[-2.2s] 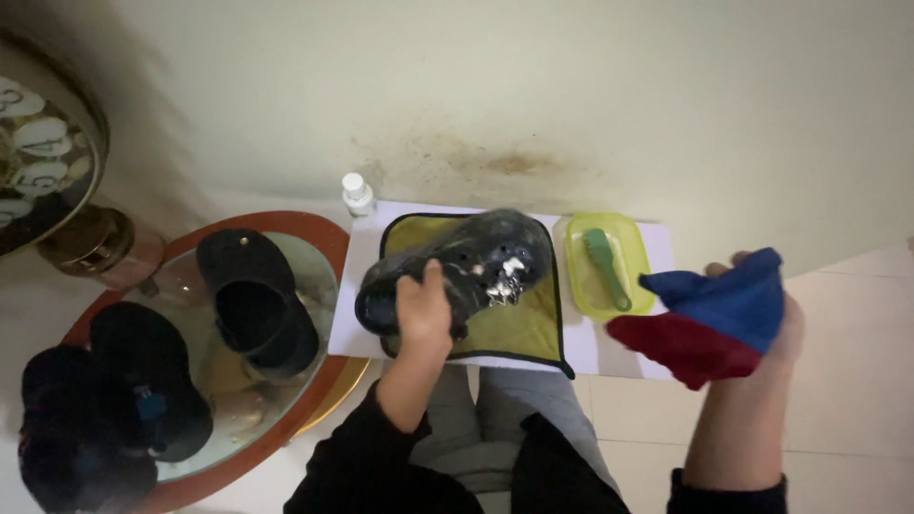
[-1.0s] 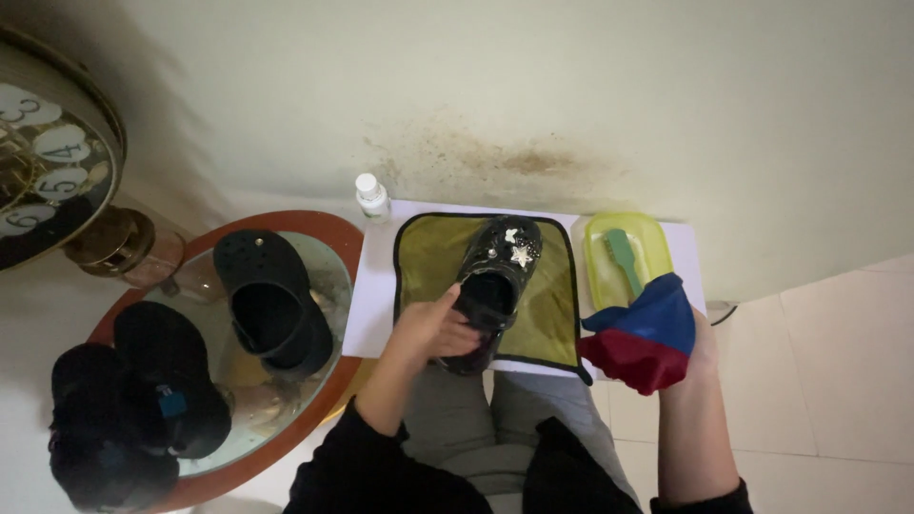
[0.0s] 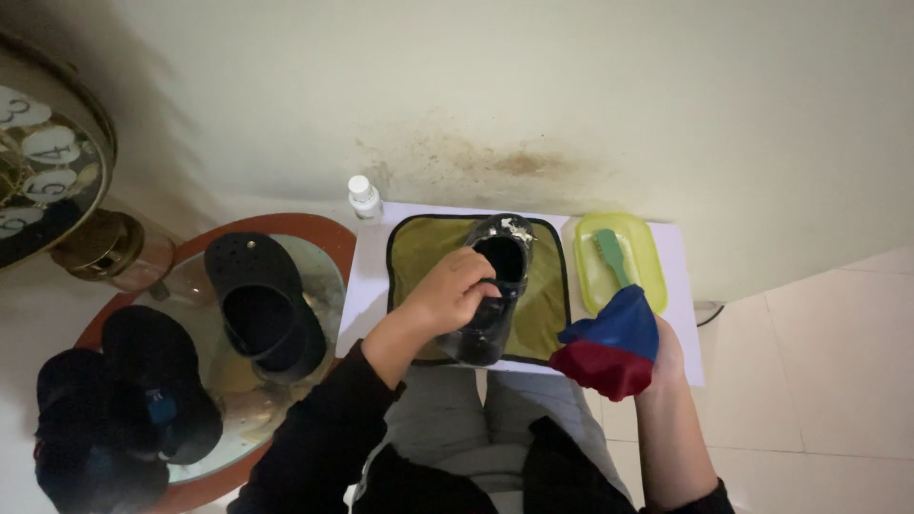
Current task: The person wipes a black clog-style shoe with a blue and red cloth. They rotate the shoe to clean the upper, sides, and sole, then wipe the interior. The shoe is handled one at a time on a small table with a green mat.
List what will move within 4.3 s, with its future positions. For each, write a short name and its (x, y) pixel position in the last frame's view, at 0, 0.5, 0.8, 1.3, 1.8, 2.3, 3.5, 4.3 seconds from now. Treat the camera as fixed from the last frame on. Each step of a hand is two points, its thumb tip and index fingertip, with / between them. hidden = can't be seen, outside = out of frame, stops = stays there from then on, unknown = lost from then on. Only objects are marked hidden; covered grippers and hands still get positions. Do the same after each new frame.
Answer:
black clog with star charms: (490, 288) (478, 312) (471, 312) (472, 309) (485, 327) (473, 348) stops
blue and red cloth: (611, 346) (596, 350) (590, 346) (594, 352) (586, 346) (539, 310) (490, 284) (630, 285)
left hand: (497, 288)/(493, 287) (459, 340)/(451, 354) (437, 361)/(449, 359) (435, 383)/(452, 361) (427, 352)/(434, 336) (465, 328)/(482, 307) (431, 252)/(432, 227) (458, 283)/(460, 258)
right hand: (657, 367)/(637, 361) (633, 360)/(616, 357) (625, 360)/(610, 358) (617, 350)/(604, 349) (595, 288)/(583, 291) (588, 257)/(578, 264) (541, 282)/(533, 270) (692, 246)/(664, 243)

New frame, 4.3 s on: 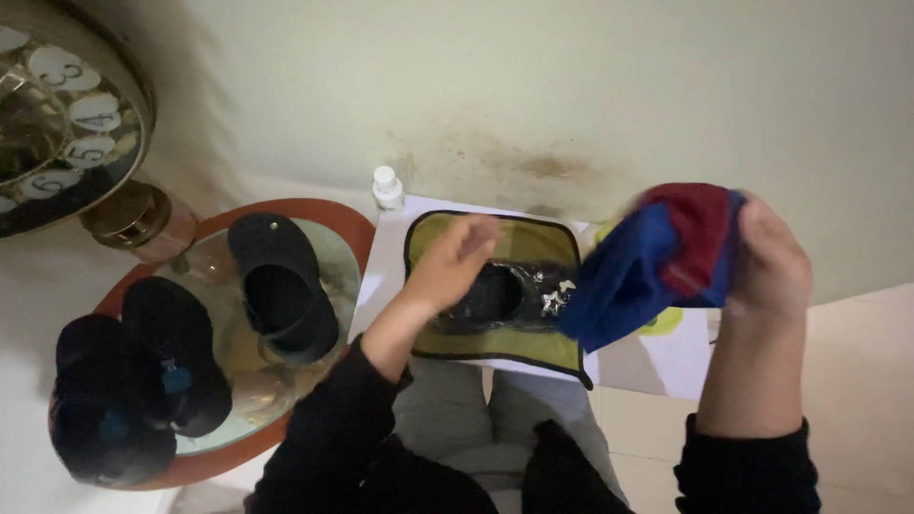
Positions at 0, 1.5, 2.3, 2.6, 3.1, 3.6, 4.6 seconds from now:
black clog with star charms: (511, 296) (484, 287) (492, 282) (510, 286) (492, 284) (508, 292) (489, 277)
blue and red cloth: (660, 260) (519, 285) (534, 285) (553, 306) (533, 287) (610, 289) (577, 292)
left hand: (493, 249)/(496, 227) (466, 297)/(454, 253) (501, 318)/(488, 309) (500, 320)/(492, 309) (503, 314)/(503, 297) (545, 272)/(516, 280) (499, 297)/(490, 267)
right hand: (724, 224)/(697, 221) (518, 276)/(507, 262) (525, 279)/(529, 264) (555, 333)/(551, 313) (538, 285)/(541, 268) (625, 277)/(636, 257) (596, 285)/(593, 271)

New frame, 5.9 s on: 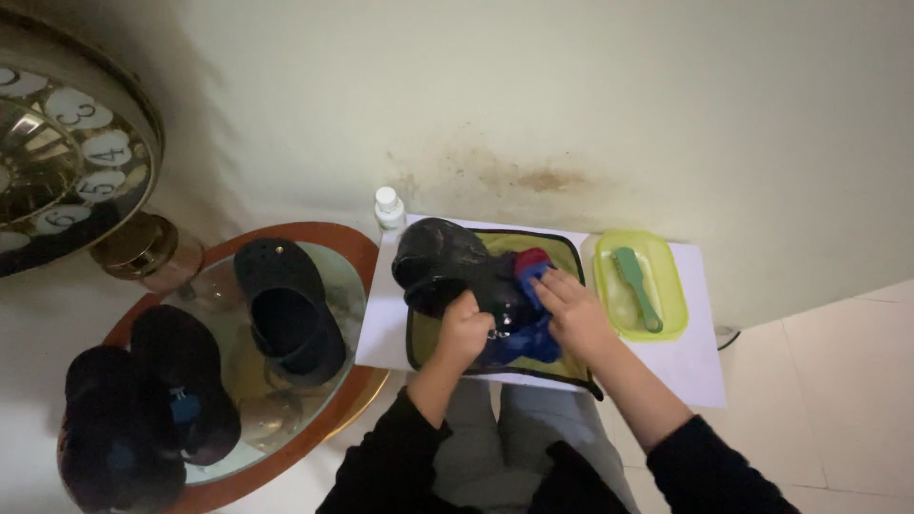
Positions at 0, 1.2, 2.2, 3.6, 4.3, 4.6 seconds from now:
black clog with star charms: (474, 280) (473, 276) (465, 270) (475, 271) (473, 257) (483, 261)
blue and red cloth: (531, 300) (569, 289) (521, 258) (575, 267) (584, 282) (562, 249)
left hand: (486, 323)/(493, 303) (463, 310)/(473, 291) (484, 306)/(468, 272) (479, 253)/(428, 258) (444, 246)/(431, 254) (457, 251)/(456, 257)
right hand: (556, 306)/(533, 280) (577, 277)/(565, 267) (539, 261)/(510, 252) (589, 264)/(566, 248) (600, 279)/(578, 262) (578, 272)/(555, 246)

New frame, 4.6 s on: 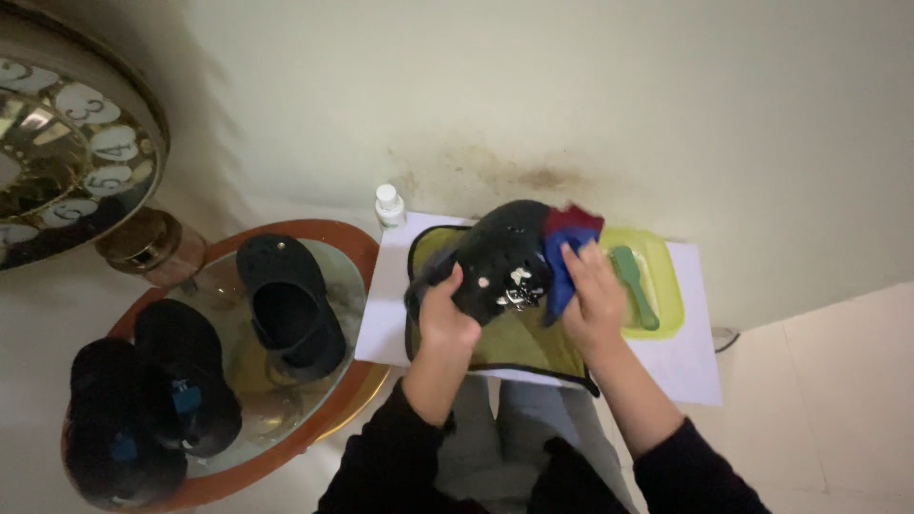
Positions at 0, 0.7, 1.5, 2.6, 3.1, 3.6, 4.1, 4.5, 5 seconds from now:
black clog with star charms: (488, 266) (513, 261) (511, 242) (511, 246) (491, 249) (514, 257) (505, 274) (479, 275) (473, 281)
blue and red cloth: (567, 254) (569, 261) (554, 293) (531, 297) (515, 308) (601, 247) (550, 251) (519, 250) (511, 269)
left hand: (463, 256)/(462, 261) (467, 270)/(479, 272) (457, 252)/(470, 251) (465, 258)/(483, 259) (443, 252)/(482, 250) (447, 273)/(479, 258) (456, 284)/(479, 301) (472, 291)/(467, 215) (474, 311)/(483, 225)
right hand: (583, 277)/(561, 251) (577, 284)/(557, 265) (581, 295)/(575, 284) (542, 330)/(524, 314) (536, 331)/(513, 315) (606, 264)/(632, 228) (549, 245)/(557, 220) (531, 233)/(534, 220) (500, 312)/(485, 300)

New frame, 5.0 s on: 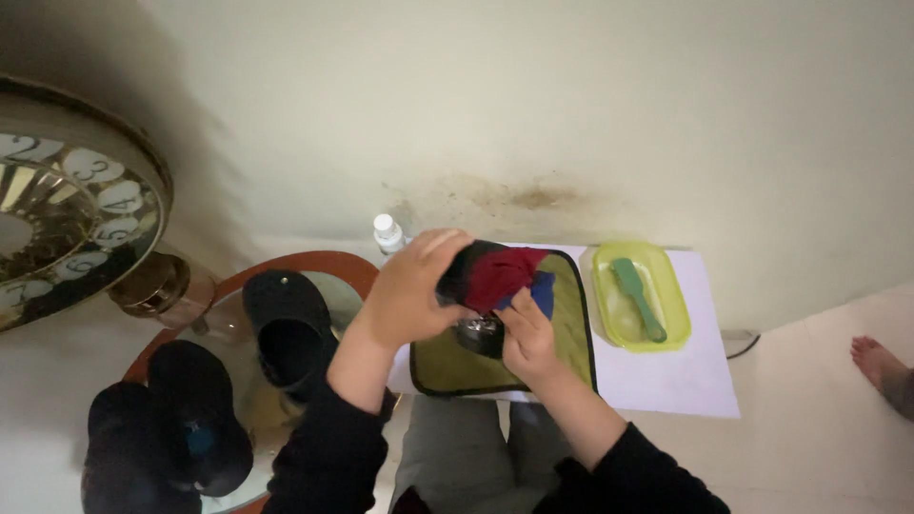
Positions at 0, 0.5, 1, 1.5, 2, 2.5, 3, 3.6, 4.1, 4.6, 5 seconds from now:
black clog with star charms: (471, 293) (482, 292) (483, 290) (491, 293) (487, 293) (478, 287) (478, 282) (468, 281) (466, 272) (461, 259) (457, 254)
blue and red cloth: (510, 280) (539, 291) (520, 289) (527, 288) (533, 291) (535, 309) (528, 297) (510, 267) (536, 303) (518, 301) (513, 284)
left hand: (475, 322)/(476, 239) (462, 310)/(454, 231) (466, 317)/(451, 237) (480, 320)/(462, 241) (485, 314)/(458, 239) (474, 306)/(443, 236) (471, 300)/(440, 233) (475, 290)/(433, 230) (473, 278)/(422, 228) (467, 259)/(409, 227) (473, 257)/(412, 243)
right hand: (502, 322)/(486, 311) (552, 297)/(545, 282) (539, 315)/(516, 303) (541, 308)/(526, 296) (558, 287)/(539, 274) (547, 316)/(529, 307) (526, 323)/(509, 320) (533, 314)/(530, 301) (577, 297)/(563, 301) (527, 340)/(513, 328) (511, 315)/(495, 308)

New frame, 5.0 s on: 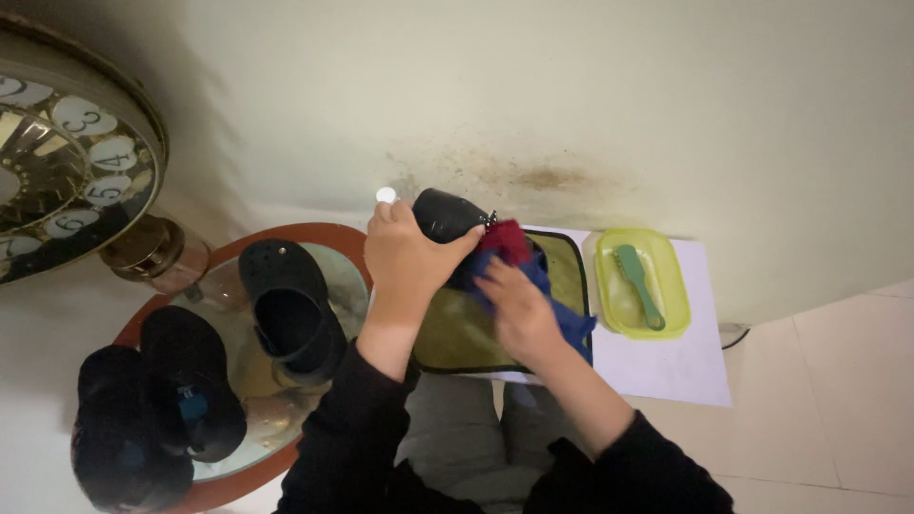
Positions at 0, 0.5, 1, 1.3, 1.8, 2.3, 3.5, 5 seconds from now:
black clog with star charms: (460, 233) (455, 278) (438, 302) (448, 301) (433, 300) (450, 297) (448, 278) (455, 285)
blue and red cloth: (516, 267) (569, 298) (496, 294) (519, 279) (493, 279) (524, 286) (531, 273) (543, 271)
left hand: (476, 237)/(413, 218) (432, 310)/(393, 248) (424, 341)/(389, 279) (428, 340)/(393, 278) (419, 338)/(389, 274) (420, 335)/(384, 273) (424, 285)/(367, 254) (437, 284)/(369, 269)
right hand: (512, 298)/(496, 291) (599, 288)/(591, 266) (491, 306)/(485, 293) (517, 300)/(523, 272) (504, 292)/(508, 266) (535, 285)/(531, 280) (552, 299)/(544, 277) (562, 286)/(552, 276)

